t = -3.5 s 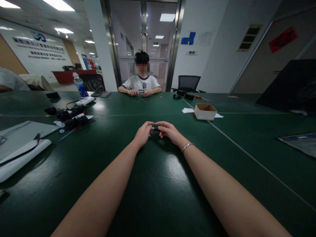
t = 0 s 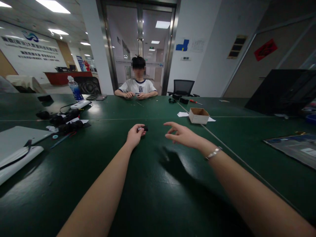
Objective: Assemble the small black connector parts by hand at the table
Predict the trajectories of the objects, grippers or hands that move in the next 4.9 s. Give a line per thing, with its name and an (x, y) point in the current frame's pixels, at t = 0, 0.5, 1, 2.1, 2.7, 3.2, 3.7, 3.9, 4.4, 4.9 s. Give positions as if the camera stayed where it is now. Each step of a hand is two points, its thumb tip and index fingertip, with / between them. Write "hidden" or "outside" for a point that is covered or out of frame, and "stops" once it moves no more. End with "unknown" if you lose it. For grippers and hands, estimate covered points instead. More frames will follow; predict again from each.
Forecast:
left hand: (143, 129)/(144, 125) (146, 129)/(146, 127) (144, 125)/(146, 133) (145, 126)/(144, 127) (144, 126)/(144, 128) (145, 126)/(144, 131) (144, 125)/(143, 133) (143, 124)/(143, 133) (144, 125)/(143, 133) (145, 128)/(144, 127)
right hand: (168, 135)/(166, 125) (150, 127)/(151, 126) (152, 129)/(151, 126) (152, 125)/(150, 125) stops

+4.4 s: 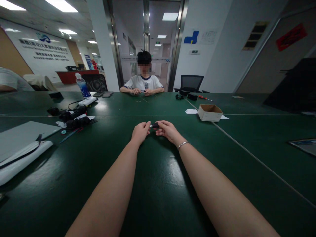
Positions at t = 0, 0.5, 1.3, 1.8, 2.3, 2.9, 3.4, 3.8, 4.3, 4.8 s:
left hand: (150, 122)/(149, 130) (151, 124)/(150, 124) (148, 125)/(150, 123) (148, 124)/(151, 124) (148, 123)/(151, 124) (148, 125)/(151, 123) (149, 124)/(151, 123) (149, 126)/(151, 123) (152, 126)/(151, 124) (150, 122)/(150, 131)

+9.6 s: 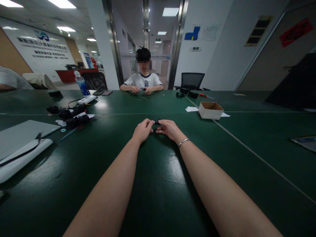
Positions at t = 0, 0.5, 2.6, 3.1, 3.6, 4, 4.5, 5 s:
small black connector: (157, 122) (155, 123) hidden hidden (189, 151) (154, 131) (157, 127) (154, 128)

